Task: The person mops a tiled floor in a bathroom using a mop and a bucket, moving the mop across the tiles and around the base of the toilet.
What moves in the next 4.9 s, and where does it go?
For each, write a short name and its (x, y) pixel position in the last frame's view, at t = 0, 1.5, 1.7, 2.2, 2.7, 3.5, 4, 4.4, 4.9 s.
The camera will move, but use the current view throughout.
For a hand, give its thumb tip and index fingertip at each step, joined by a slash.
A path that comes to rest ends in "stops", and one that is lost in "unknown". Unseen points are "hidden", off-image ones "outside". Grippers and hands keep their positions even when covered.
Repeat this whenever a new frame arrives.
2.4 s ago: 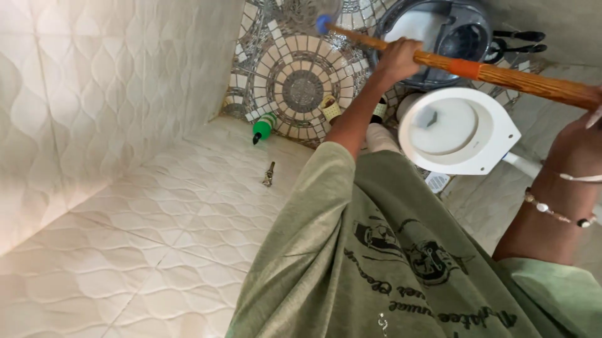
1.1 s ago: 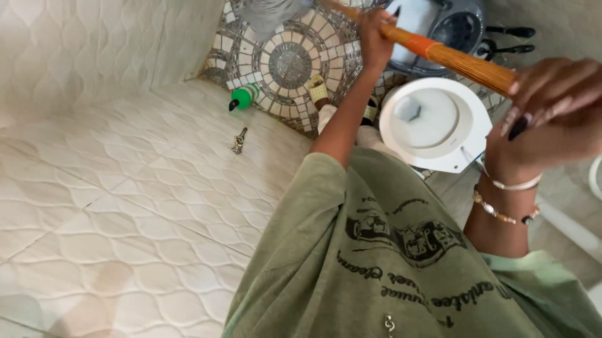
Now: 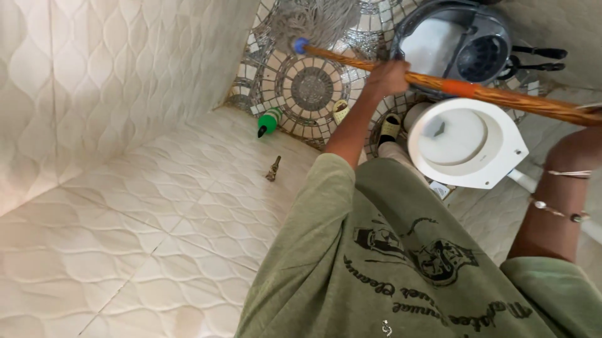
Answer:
string mop with wooden handle: (435, 84) (456, 72) (479, 85) (405, 101) (349, 124) (398, 86) (417, 105) (354, 117) (325, 108)
left hand: (399, 82)/(406, 74) (450, 53)/(436, 53) (458, 78)/(454, 73) (378, 98)/(376, 92) (337, 108)/(330, 115) (395, 63)/(394, 61) (393, 102)/(393, 104) (339, 110)/(335, 104) (326, 97)/(319, 94)
right hand: outside/(580, 121) outside/(580, 173) outside/(598, 176) (582, 124)/(551, 137) (520, 119)/(489, 151) (562, 157)/(519, 173) (600, 127)/(570, 135) (524, 132)/(484, 137) (463, 94)/(433, 129)

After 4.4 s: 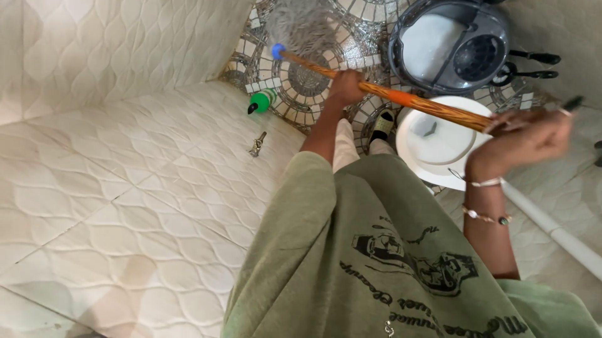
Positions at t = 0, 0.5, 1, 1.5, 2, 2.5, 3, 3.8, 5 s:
string mop with wooden handle: (384, 93) (360, 75) (384, 46) (359, 79) (385, 93) (389, 101) (334, 77) (388, 100) (430, 74)
left hand: (364, 90)/(361, 83) (354, 74)/(347, 70) (382, 24)/(378, 20) (372, 69)/(369, 65) (385, 94)/(380, 90) (366, 95)/(370, 90) (319, 69)/(320, 64) (374, 97)/(372, 92) (399, 63)/(402, 57)
right hand: (569, 116)/(522, 121) (533, 51)/(486, 92) (509, 104)/(467, 125) (351, 138)/(350, 151) (482, 110)/(484, 108) (566, 140)/(531, 145) (445, 96)/(431, 130) (584, 127)/(529, 166) outside/(578, 146)

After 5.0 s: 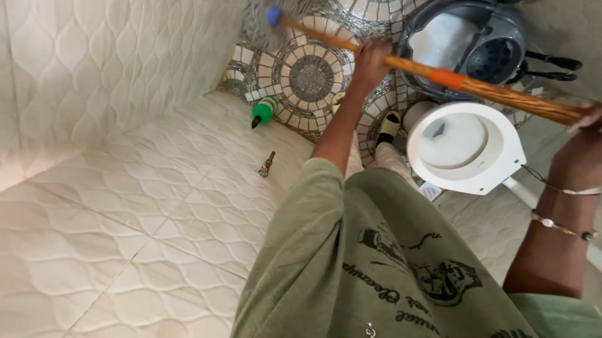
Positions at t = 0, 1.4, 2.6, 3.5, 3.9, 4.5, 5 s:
string mop with wooden handle: (420, 70) (401, 44) (351, 92) (410, 104) (369, 101) (348, 103) (401, 153)
left hand: (387, 59)/(389, 54) (381, 26)/(377, 16) (333, 49)/(330, 48) (388, 81)/(397, 72) (347, 84)/(355, 70) (323, 89)/(327, 79) (370, 135)/(373, 134)
right hand: outside/(581, 138) (597, 97)/(563, 121) (562, 196)/(522, 243) (539, 229)/(511, 235) (480, 206)/(465, 204) (454, 200)/(442, 204) (466, 233)/(450, 234)

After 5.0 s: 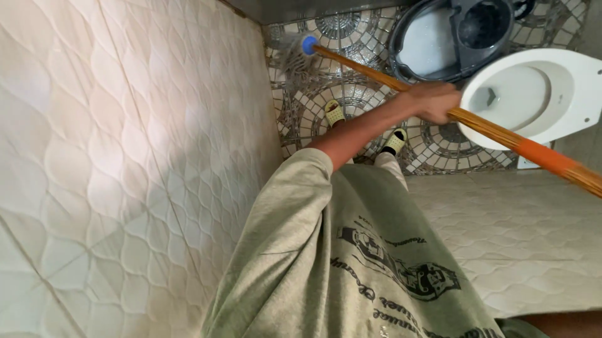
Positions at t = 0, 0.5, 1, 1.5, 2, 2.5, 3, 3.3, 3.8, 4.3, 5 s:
string mop with wooden handle: (480, 124) (483, 121) (404, 102) (366, 107) (360, 98) (310, 114) (309, 131) (364, 119) (464, 115) (404, 124) (340, 114)
left hand: (438, 115)/(442, 114) (450, 113)/(449, 105) (374, 90)/(378, 80) (342, 102)/(345, 91) (340, 98)/(343, 93) (308, 106)/(309, 101) (304, 105)/(302, 105) (362, 94)/(356, 95) (450, 100)/(443, 99) (381, 121)/(382, 116) (329, 94)/(327, 86)
right hand: (597, 193)/(574, 198) outside/(579, 213) (585, 192)/(555, 210) (538, 160)/(506, 181) (544, 104)/(521, 136) (440, 128)/(427, 145) (451, 199)/(428, 207) (514, 237)/(480, 239) outside/(576, 245) (594, 166)/(560, 176) (479, 150)/(459, 190)

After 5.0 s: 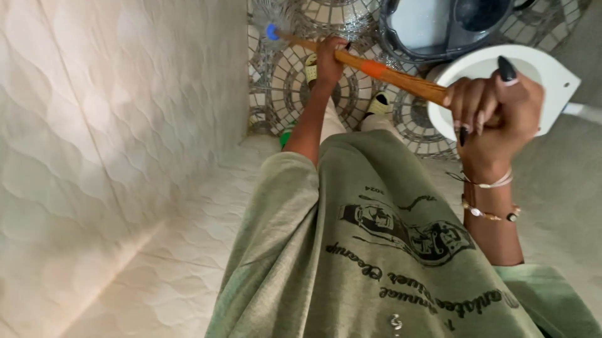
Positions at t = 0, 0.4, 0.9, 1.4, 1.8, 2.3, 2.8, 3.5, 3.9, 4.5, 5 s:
string mop with wooden handle: (358, 63) (413, 56) (468, 55) (429, 71) (390, 66) (444, 64) (467, 79) (409, 101) (389, 100) (449, 106) (460, 137)
left hand: (343, 52)/(343, 42) (412, 41)/(415, 29) (450, 52)/(452, 49) (395, 71)/(403, 63) (365, 69)/(365, 62) (430, 50)/(428, 41) (454, 67)/(450, 65) (382, 97)/(383, 91) (372, 92)/(368, 90) (442, 99)/(436, 98) (429, 131)/(430, 120)
right hand: (518, 74)/(487, 125) (531, 97)/(497, 141) outside/(599, 141) outside/(601, 106) outside/(564, 93) outside/(589, 166) outside/(584, 180) (588, 151)/(550, 163) (579, 134)/(532, 165) outside/(557, 213) outside/(585, 222)

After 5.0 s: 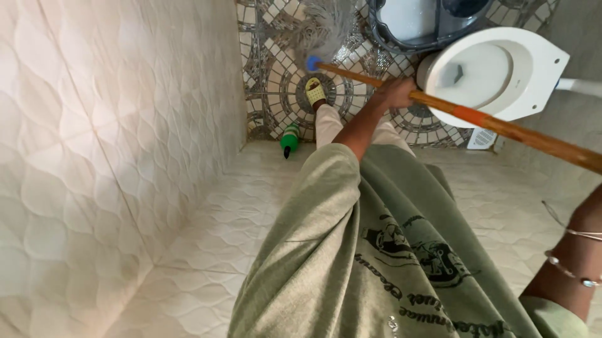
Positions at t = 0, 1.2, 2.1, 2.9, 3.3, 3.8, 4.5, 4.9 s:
string mop with wooden handle: (444, 105) (350, 89) (446, 107) (379, 103) (357, 90) (344, 90) (434, 94) (456, 105)
left hand: (412, 102)/(412, 91) (335, 60)/(342, 54) (425, 104)/(426, 99) (358, 100)/(361, 92) (341, 89)/(339, 80) (320, 79)/(317, 71) (387, 89)/(388, 82) (426, 106)/(426, 97)
right hand: outside/(575, 174) (409, 173)/(408, 193) (593, 199)/(560, 203) (554, 156)/(518, 144) (513, 122)/(482, 127) (536, 117)/(503, 135) outside (550, 111)/(533, 122)

